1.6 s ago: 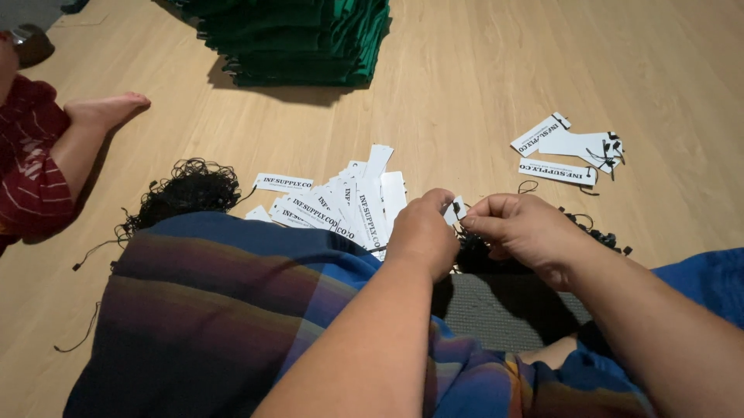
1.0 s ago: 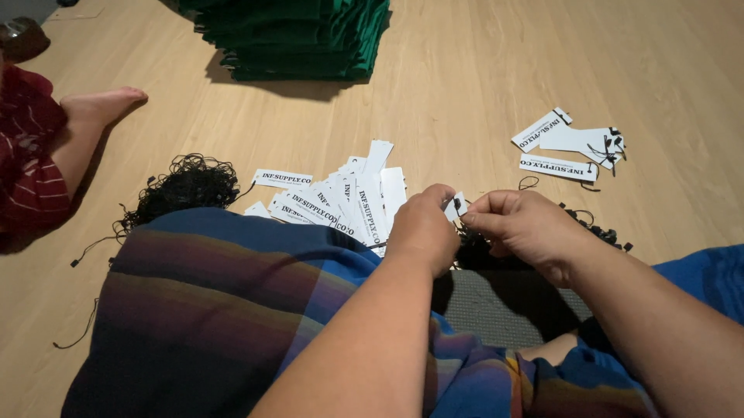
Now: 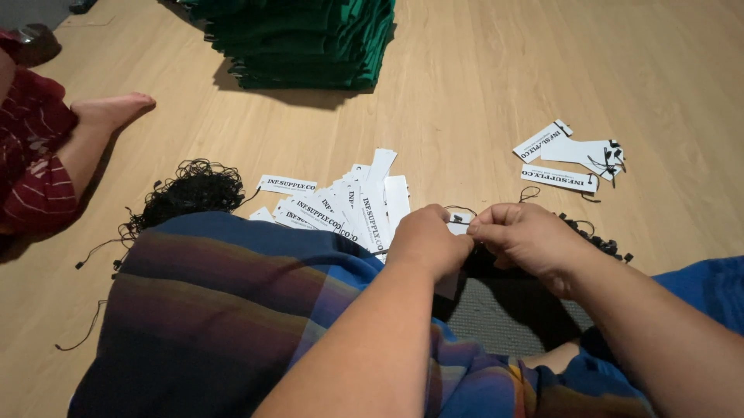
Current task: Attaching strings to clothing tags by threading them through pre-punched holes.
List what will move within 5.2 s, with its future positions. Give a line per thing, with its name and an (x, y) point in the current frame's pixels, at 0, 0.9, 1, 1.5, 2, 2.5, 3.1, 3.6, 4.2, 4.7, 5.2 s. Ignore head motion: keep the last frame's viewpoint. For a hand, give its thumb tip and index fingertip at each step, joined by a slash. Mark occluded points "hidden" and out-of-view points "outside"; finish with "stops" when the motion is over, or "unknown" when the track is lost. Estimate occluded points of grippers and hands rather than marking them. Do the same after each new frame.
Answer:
white clothing tag with black string: (457, 230) (456, 223) (454, 219) (458, 219) (470, 217) (468, 218) (466, 211) (465, 212) (455, 226) hidden hidden
left hand: (464, 236)/(444, 220) (450, 241)/(442, 209) (449, 237)/(441, 205) (451, 238)/(444, 209) (468, 225)/(482, 216) (454, 217)/(461, 207) (465, 218)/(457, 202) (463, 222)/(457, 206) (439, 231)/(444, 238) (433, 237)/(439, 242) (441, 230)/(439, 234)
right hand: (467, 231)/(470, 236) (470, 231)/(469, 237) (468, 224)/(470, 231) (470, 228)/(472, 234) (474, 225)/(477, 230) (477, 219)/(476, 225) (474, 225)/(477, 229) (472, 228)/(476, 230) (464, 236)/(469, 245) (467, 253)/(466, 256) (465, 249)/(467, 249)

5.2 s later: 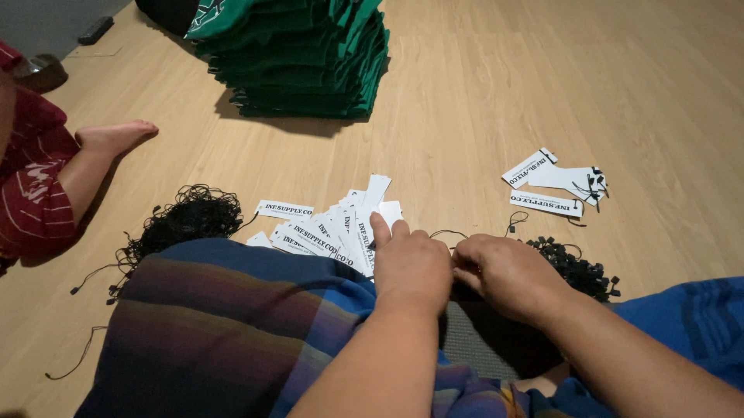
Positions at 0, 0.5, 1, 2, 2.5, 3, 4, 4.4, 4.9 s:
white clothing tag with black string: hidden hidden hidden hidden hidden hidden (464, 266) (445, 250) (451, 277)
left hand: (434, 255)/(433, 258) (441, 256)/(431, 257) (431, 258)/(432, 257) (422, 255)/(428, 265) (417, 260)/(427, 270) (418, 262)/(427, 271) (476, 272)/(474, 252) (443, 256)/(444, 244) (467, 249)/(464, 233)
right hand: (458, 273)/(459, 272) (462, 267)/(463, 271) (460, 266)/(462, 268) (458, 265)/(460, 268) (460, 269)/(462, 271) (459, 270)/(460, 274) (472, 241)/(474, 246) (458, 256)/(459, 259) (465, 249)/(468, 253)

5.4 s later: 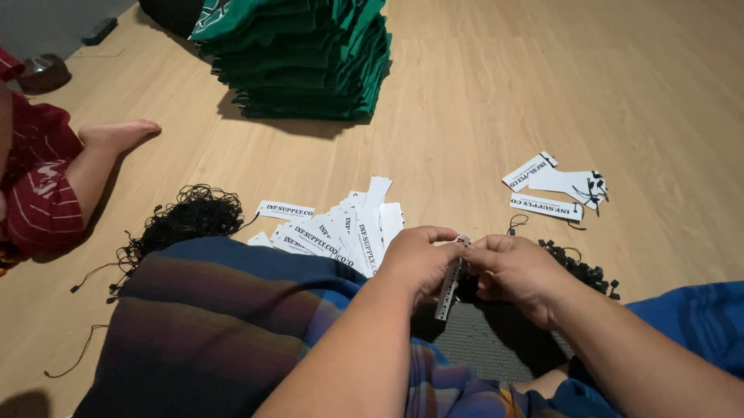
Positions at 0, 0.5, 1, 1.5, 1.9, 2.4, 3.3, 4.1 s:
white clothing tag with black string: (450, 281) (446, 291) (446, 297) (459, 304) (442, 309) (444, 321) (443, 310) (445, 308)
left hand: (471, 253)/(460, 241) (480, 260)/(463, 249) (471, 263)/(453, 252) (487, 263)/(471, 259) (471, 271)/(466, 278) (469, 282)/(461, 289) (474, 272)/(448, 277) (475, 273)/(442, 278)
right hand: (462, 257)/(464, 261) (457, 262)/(463, 270) (459, 267)/(466, 275) (478, 286)/(475, 282) (472, 285)/(483, 286) (469, 283)/(478, 288) (465, 268)/(474, 271) (466, 267)/(473, 272)

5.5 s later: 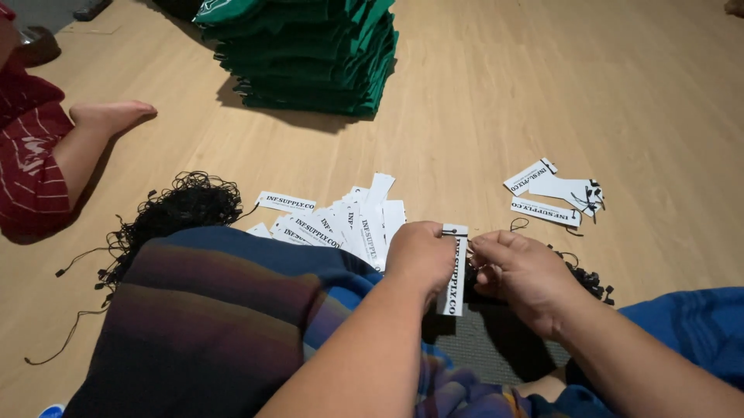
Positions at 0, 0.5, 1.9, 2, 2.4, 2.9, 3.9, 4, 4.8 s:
white clothing tag with black string: (453, 269) (467, 290) (545, 209) stops
black tag string: hidden hidden hidden hidden (479, 248) (467, 256) (469, 260) (466, 259) (461, 258)
left hand: (454, 254)/(458, 250) (461, 274)/(465, 274) (456, 274)/(462, 267) (453, 267)/(461, 267) (466, 263)/(468, 263) (459, 258)/(461, 274) (454, 271)/(463, 279) (452, 272)/(461, 281) (435, 281)/(449, 276)
right hand: (469, 238)/(471, 248) (465, 256)/(467, 253) (465, 266)/(455, 268) (470, 258)/(463, 260) (487, 240)/(484, 241) (465, 280)/(448, 257) (472, 272)/(463, 273) stops

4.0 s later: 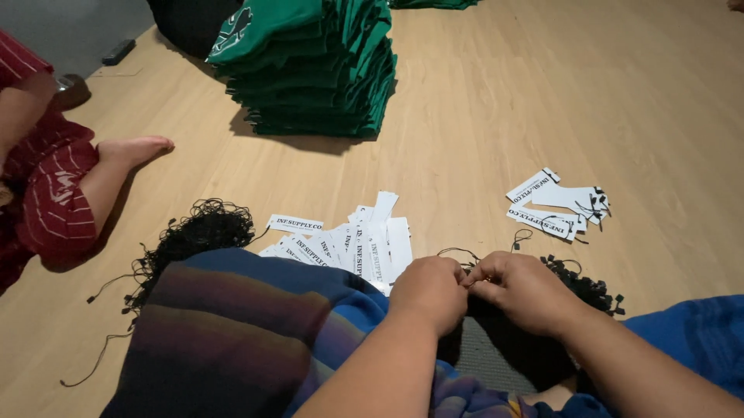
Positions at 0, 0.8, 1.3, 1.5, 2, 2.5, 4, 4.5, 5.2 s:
black tag string: (466, 273) (462, 272) (456, 241) (454, 243) (461, 242) (461, 243) (489, 229) hidden hidden
left hand: (452, 286)/(461, 295) (437, 296)/(452, 290) (399, 280)/(405, 270) (402, 284)/(409, 273) (402, 284)/(409, 276) (404, 287)/(411, 281) (389, 279)/(394, 274) (381, 290)/(371, 269) (376, 269)/(361, 252)
right hand: (470, 285)/(463, 286) (470, 283)/(469, 284) (499, 227)/(491, 235) (499, 226)/(491, 234) (506, 224)/(507, 231) (506, 223)/(506, 232) (519, 193)/(535, 207) (483, 217)/(491, 233) (492, 226)/(502, 243)

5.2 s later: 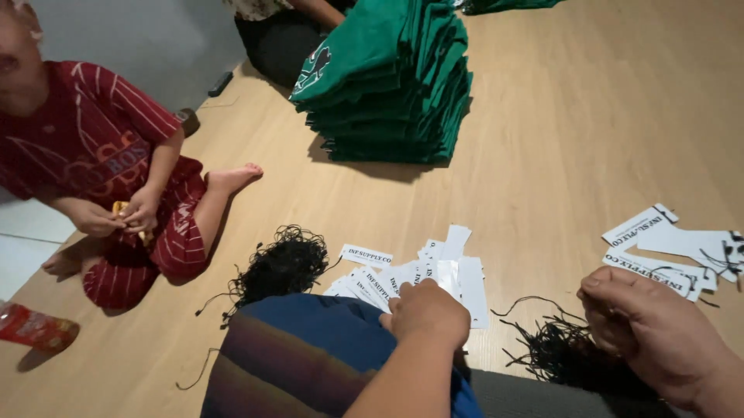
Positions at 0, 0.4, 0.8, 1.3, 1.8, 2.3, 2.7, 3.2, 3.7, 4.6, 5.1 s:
black tag string: hidden (601, 317) (602, 324) (604, 322) (556, 332) (548, 330) (553, 331) (570, 325) (572, 334) (582, 329) (581, 326)
left hand: (448, 321)/(432, 297) (450, 317)/(442, 306) (454, 331)/(455, 325) (452, 311)/(434, 296) (586, 363)/(586, 336) (544, 340)/(547, 338) (559, 349)/(556, 347) (440, 287)/(420, 279) (445, 300)/(417, 278) (437, 297)/(406, 269) (409, 294)/(398, 284)
right hand: (585, 286)/(597, 307) (598, 285)/(607, 297) (611, 301)/(614, 311) (611, 312)/(625, 333) (565, 339)/(558, 343) (641, 321)/(661, 286) (563, 350)/(553, 340) (585, 338)/(575, 339) (580, 346)/(580, 358) (594, 344)/(585, 344) (593, 336)/(586, 336)

